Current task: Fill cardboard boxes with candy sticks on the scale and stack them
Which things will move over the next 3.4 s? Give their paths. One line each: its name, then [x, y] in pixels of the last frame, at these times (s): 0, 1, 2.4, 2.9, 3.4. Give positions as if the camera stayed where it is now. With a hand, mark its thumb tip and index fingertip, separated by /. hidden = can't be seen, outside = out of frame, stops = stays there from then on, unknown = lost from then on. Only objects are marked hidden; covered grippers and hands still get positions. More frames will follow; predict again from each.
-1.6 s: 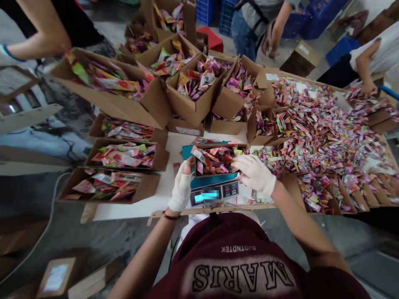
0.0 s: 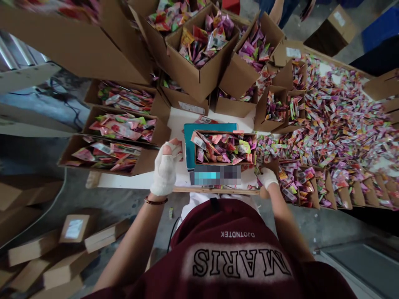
open cardboard box of candy sticks: [223, 149] [223, 149] [177, 101] [85, 18] [146, 54]
open cardboard box of candy sticks: [296, 186] [296, 186] [296, 186] [285, 179] [280, 176]
right hand: [256, 167]/[257, 164] [271, 165]/[271, 161] [195, 126]/[199, 129] [104, 63]/[88, 32] [273, 186]/[279, 182]

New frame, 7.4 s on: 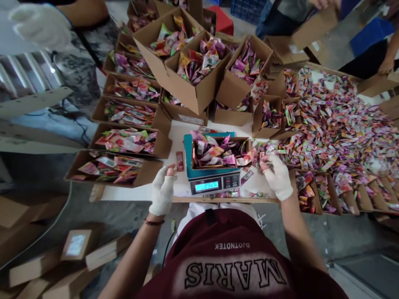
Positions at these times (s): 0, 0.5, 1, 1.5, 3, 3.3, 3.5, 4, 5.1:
open cardboard box of candy sticks: [221, 153] [221, 153] [227, 153] [218, 153] [109, 58] [113, 63] stops
open cardboard box of candy sticks: [305, 193] [305, 193] [305, 193] [305, 193] [220, 150] stops
left hand: [172, 169]/[174, 166] [175, 148]/[175, 142] [216, 153]/[218, 147] [213, 169]/[217, 172] [138, 86]/[114, 64] [158, 139]/[151, 128] [165, 159]/[161, 151] [182, 160]/[181, 152] [179, 161]/[184, 151]
right hand: [258, 163]/[256, 159] [245, 183]/[248, 177] [276, 167]/[276, 158] [272, 153]/[271, 149] [234, 167]/[225, 165] unknown

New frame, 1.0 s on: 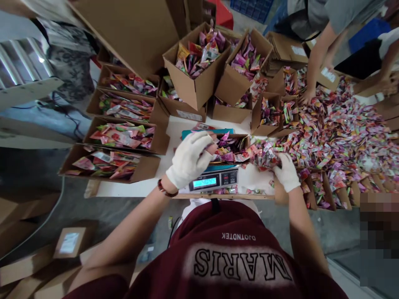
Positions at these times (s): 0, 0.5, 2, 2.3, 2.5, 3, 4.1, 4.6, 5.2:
open cardboard box of candy sticks: [226, 149] [217, 150] [104, 50] [109, 54] [109, 54] [109, 54] [109, 54] [109, 54] hidden
open cardboard box of candy sticks: [300, 193] [300, 193] [219, 146] stops
left hand: [215, 149]/[217, 143] [211, 165]/[215, 168] [136, 79]/[110, 55] [156, 134]/[148, 123] [163, 155]/[159, 147] [181, 156]/[179, 148] [178, 156]/[183, 146] [182, 159]/[187, 150] [187, 168]/[187, 160]
right hand: [274, 164]/[274, 155] [270, 149]/[269, 146] [232, 163]/[223, 161] unknown

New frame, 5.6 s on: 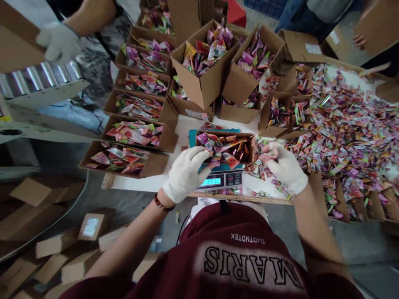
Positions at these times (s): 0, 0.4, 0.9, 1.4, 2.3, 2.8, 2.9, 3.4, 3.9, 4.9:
open cardboard box of candy sticks: [225, 149] [225, 148] [188, 137] [93, 25] [124, 43] [124, 43] [124, 43] [124, 43] hidden hidden
open cardboard box of candy sticks: [329, 198] [329, 198] [329, 198] [315, 193] [218, 149] [220, 146] [220, 146] [223, 147] [228, 149] [220, 148]
left hand: [212, 164]/[211, 156] [212, 170]/[212, 165] [177, 159]/[187, 155] [123, 61]/[105, 55] [161, 132]/[163, 128] [174, 155]/[182, 145] [180, 154]/[190, 144] [203, 138]/[209, 134] [225, 136]/[227, 134] [220, 168]/[215, 162]
right hand: [264, 158]/[264, 151] [229, 165]/[227, 166] [294, 153]/[294, 145] [316, 196]/[315, 196] [238, 164]/[233, 155] [245, 174]/[245, 168] [252, 176]/[249, 173] [251, 154]/[249, 145] [252, 148]/[244, 144] [226, 148]/[227, 148]

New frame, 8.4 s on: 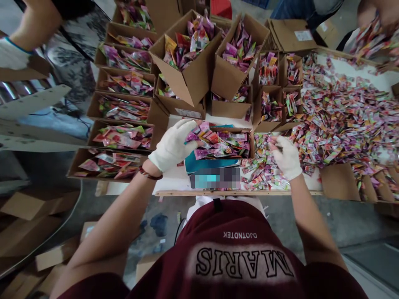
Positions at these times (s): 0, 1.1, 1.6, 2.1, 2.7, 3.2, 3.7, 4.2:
open cardboard box of candy sticks: [221, 143] [184, 139] [38, 14] [100, 34] hidden hidden hidden hidden
open cardboard box of candy sticks: [269, 108] [268, 118] [220, 140] [212, 155] [212, 155] [216, 146] [217, 151] [217, 151]
handful of wrapped candy sticks: hidden hidden hidden hidden [259, 156] [225, 135] hidden hidden
left hand: [201, 141]/[200, 125] [200, 155]/[208, 149] [94, 49]/[83, 41] [136, 63]/[91, 19] [183, 158]/[190, 147] [201, 145]/[201, 126] [199, 154]/[200, 133] [177, 165]/[173, 143]
right hand: [269, 147]/[268, 141] [271, 126]/[269, 125] [245, 158]/[235, 158] [256, 156]/[256, 142] [260, 161]/[260, 164] [235, 145]/[232, 147] [245, 144]/[237, 137] unknown

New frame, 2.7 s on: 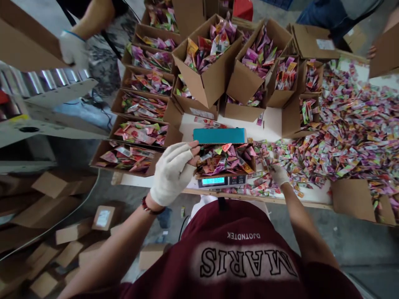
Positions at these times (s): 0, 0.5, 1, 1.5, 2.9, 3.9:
open cardboard box of candy sticks: [226, 159] [227, 150] [228, 156] stops
handful of wrapped candy sticks: [268, 162] [238, 142] hidden hidden hidden hidden
left hand: [196, 161]/[203, 150] [213, 148]/[214, 130] [211, 158]/[213, 138] [189, 168]/[188, 146] [183, 163]/[187, 142] [226, 173]/[223, 156]
right hand: [268, 168]/[268, 170] [247, 153]/[244, 154] [257, 151]/[248, 143] unknown

